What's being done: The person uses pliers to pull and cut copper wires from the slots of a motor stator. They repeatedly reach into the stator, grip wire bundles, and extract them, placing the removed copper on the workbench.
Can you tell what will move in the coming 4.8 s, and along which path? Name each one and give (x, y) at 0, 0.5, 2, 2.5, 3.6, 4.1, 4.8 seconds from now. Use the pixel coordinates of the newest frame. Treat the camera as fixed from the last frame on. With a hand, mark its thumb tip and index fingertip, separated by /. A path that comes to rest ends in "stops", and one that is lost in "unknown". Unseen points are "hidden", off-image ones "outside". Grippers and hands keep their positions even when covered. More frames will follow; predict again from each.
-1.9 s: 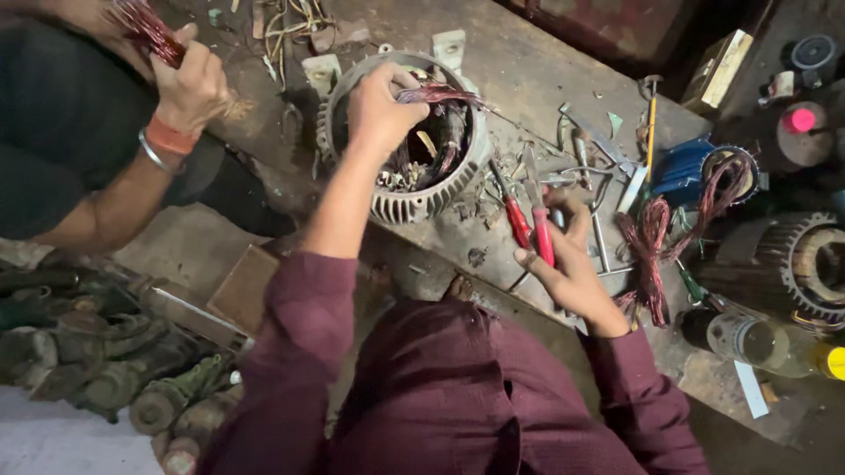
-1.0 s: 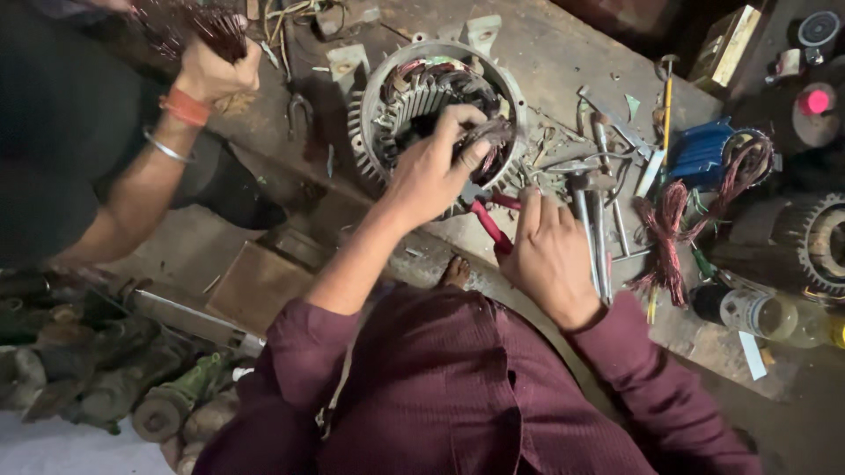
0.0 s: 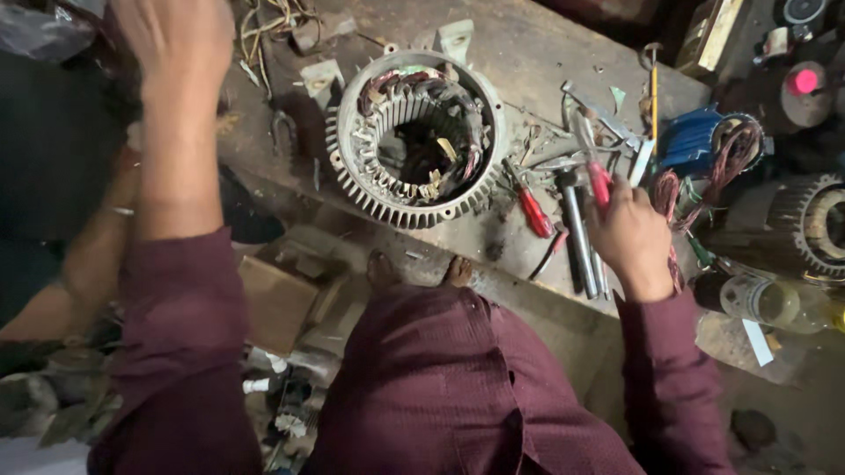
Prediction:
red-handled pliers: (597, 169) (606, 150) (606, 150) (606, 150) (601, 169) (526, 178) (511, 189)
red-handled screwdriver: (528, 202) hidden (518, 193) (509, 190) (545, 227) stops
left hand: (240, 13)/outside (271, 47)/(254, 20) (377, 81)/(326, 57) (367, 84)/(324, 61) (489, 155)/(456, 151) (482, 164)/(464, 163) (494, 189)/(471, 195)
right hand: (590, 199)/(621, 168) (523, 205)/(531, 181) (580, 235)/(589, 223) (518, 223)/(526, 209) (598, 185)/(583, 170) (550, 185)/(518, 178) (498, 209)/(508, 184)

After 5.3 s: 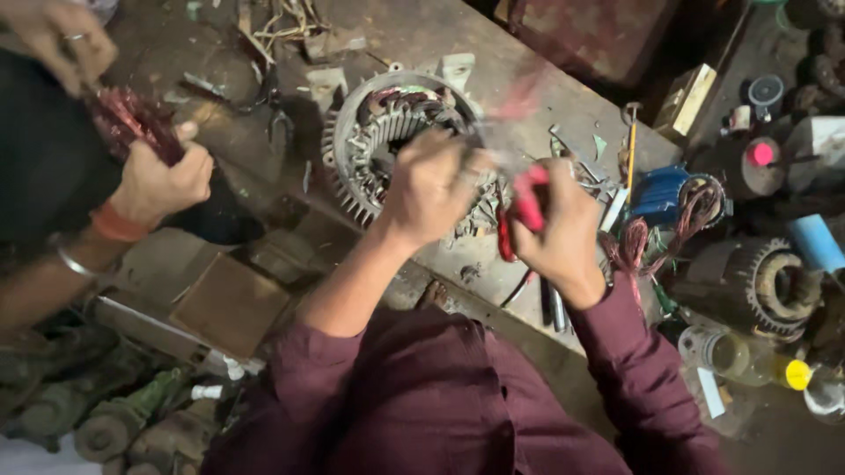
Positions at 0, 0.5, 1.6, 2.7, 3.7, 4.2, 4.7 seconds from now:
red-handled pliers: (522, 191) (580, 235) (502, 217) (499, 206) stops
red-handled screwdriver: (504, 227) (504, 227) hidden (553, 161) (536, 263) (562, 227) (562, 227)
grey finned motor stator: (405, 149) (405, 149) (405, 149) (448, 155) (421, 140) (428, 149) (428, 149)
copper wire bundle: (508, 108) hidden (295, 97) hidden hidden hidden hidden
left hand: (499, 156)/(495, 152) (316, 15)/(303, 12) (421, 146)/(417, 132) (421, 100)/(396, 78) (417, 101)/(414, 97) (488, 161)/(471, 169) outside
right hand: (524, 200)/(537, 165) (579, 277)/(573, 240) (503, 243)/(518, 217) (607, 172)/(592, 160) (540, 277)/(549, 253) (516, 242)/(536, 221) (517, 223)/(537, 212)

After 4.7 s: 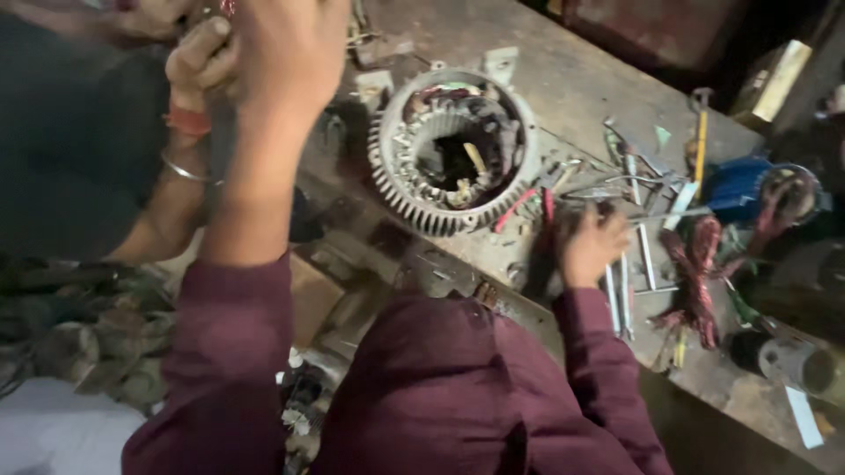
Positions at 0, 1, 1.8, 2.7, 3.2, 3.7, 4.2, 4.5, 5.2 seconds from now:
red-handled screwdriver: (619, 219) (619, 219) (612, 221) (568, 222) (520, 236) (514, 224) (542, 259) (536, 240) (608, 235)
grey finned motor stator: (452, 149) (444, 122) (437, 139) (449, 140) (455, 140) (463, 139) (468, 138) (463, 130) (431, 110)
left hand: outside (496, 201)/(472, 179) (417, 213)/(415, 191) unknown
right hand: (566, 215)/(590, 202) (549, 116)/(536, 112) (566, 232)/(583, 221) (609, 260)/(583, 227) (576, 271)/(534, 233) (557, 275)/(563, 250) (554, 320)/(575, 324) (551, 262)/(558, 255) (591, 259)/(613, 255)

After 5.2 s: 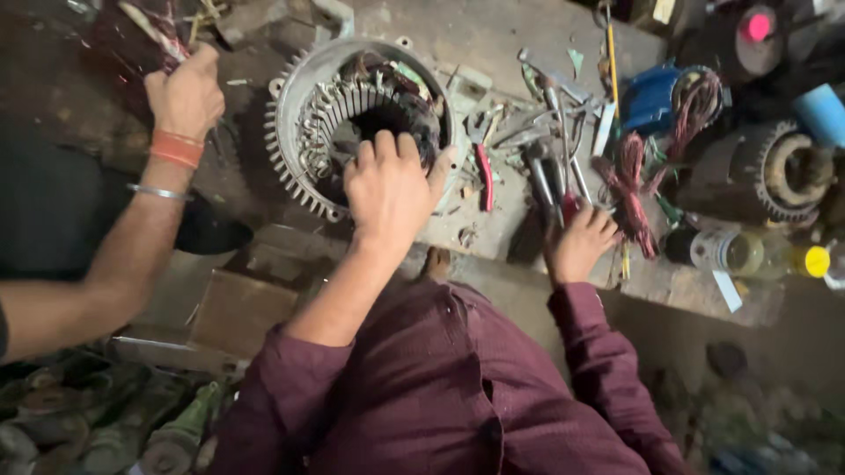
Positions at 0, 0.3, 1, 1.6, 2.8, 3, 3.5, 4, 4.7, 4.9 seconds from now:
red-handled pliers: (483, 172) (487, 163) (520, 247) (503, 221) (494, 228) (506, 232) (525, 236) (505, 213) (470, 225) (481, 218)
red-handled screwdriver: (568, 195) (625, 170) stops
grey finned motor stator: (362, 128) (403, 166) stops
copper wire bundle: hidden hidden (459, 201) (459, 201) (443, 211) (459, 150) (495, 192) (479, 149) (471, 150) (526, 177)
left hand: (448, 154)/(404, 157) (449, 149)/(410, 166) (474, 266)/(446, 246) (515, 259)/(486, 229) (510, 258)/(496, 232) (478, 155)/(434, 153) (471, 181)/(454, 177) (473, 152)/(460, 151) (471, 170)/(466, 152) (514, 201)/(514, 185)
right hand: (554, 218)/(574, 209) (498, 181)/(509, 174) (560, 247)/(550, 253) (526, 224)/(498, 231) (496, 254)/(462, 246) (509, 240)/(491, 252) (528, 243)/(531, 215) (520, 235)/(521, 177) (494, 238)/(502, 206) (469, 229)/(487, 194)

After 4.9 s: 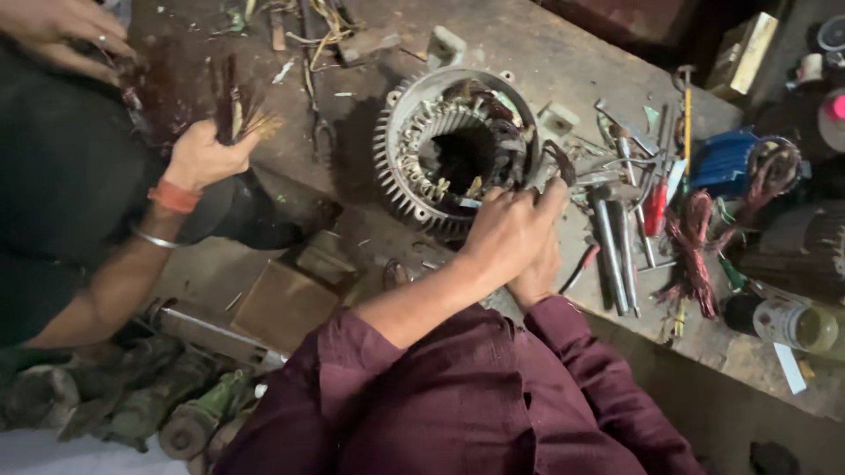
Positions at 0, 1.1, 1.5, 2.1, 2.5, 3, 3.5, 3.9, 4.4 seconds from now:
red-handled pliers: (508, 222) (545, 221) stops
red-handled screwdriver: (657, 193) (657, 193) (631, 198) (578, 251) (507, 202) (539, 202) (531, 214) (534, 227) (619, 228)
grey finned motor stator: (457, 149) (457, 149) (457, 149) (442, 172) (449, 162) (441, 161) (436, 160) (448, 154) (423, 176)
copper wire bundle: (557, 164) (274, 80) hidden hidden hidden hidden hidden hidden hidden
left hand: (543, 201)/(544, 186) (298, 107)/(276, 73) (457, 198)/(448, 193) (414, 101)/(398, 100) (407, 94)/(394, 99) (407, 92)/(392, 87) (404, 95)/(391, 84) (403, 91)/(391, 79) (504, 162)/(461, 166)
right hand: (496, 240)/(517, 209) (586, 226)/(607, 211) (618, 211)/(645, 195) (636, 254)/(619, 232) (592, 197)/(549, 186) (599, 249)/(589, 210) (575, 267)/(583, 250) (541, 255)/(547, 236) (600, 243)/(620, 236)

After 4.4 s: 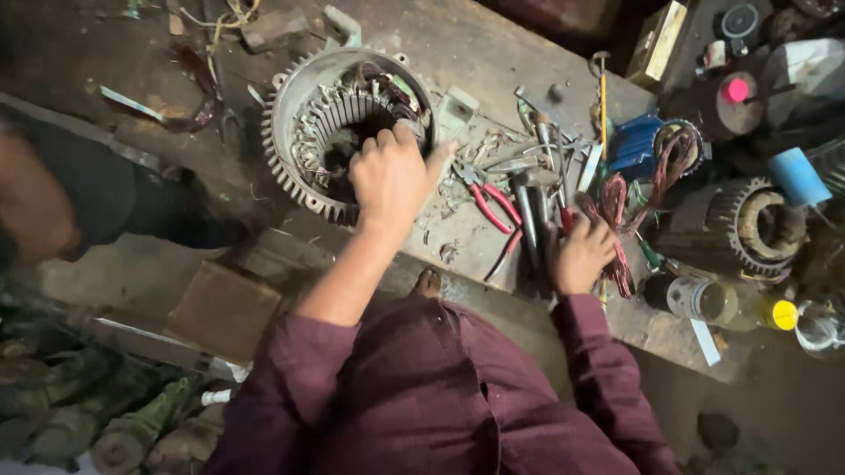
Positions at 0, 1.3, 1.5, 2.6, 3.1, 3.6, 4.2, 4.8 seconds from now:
red-handled pliers: (487, 195) (447, 204) (444, 192) (454, 186) (449, 224) (472, 250) (514, 250) (479, 228)
red-handled screwdriver: (565, 211) (551, 234) (551, 234) (551, 234) (551, 234) (551, 234) (551, 234) (564, 202)
copper wire bundle: hidden (402, 168) (407, 180) (413, 142) (444, 174) (450, 151) hidden hidden
left hand: (443, 143)/(400, 147) (447, 220)/(431, 193) (523, 240)/(505, 203) (420, 140)/(403, 162) (422, 204)/(407, 215) (447, 160)/(446, 151) (258, 44)/(237, 30) (438, 154)/(397, 156)
right hand: (553, 226)/(573, 219) (475, 222)/(448, 213) (481, 228)/(457, 206) (466, 217)/(466, 228) (439, 237)/(447, 201) (452, 236)/(466, 191) (508, 274)/(515, 266) (558, 213)/(578, 203)

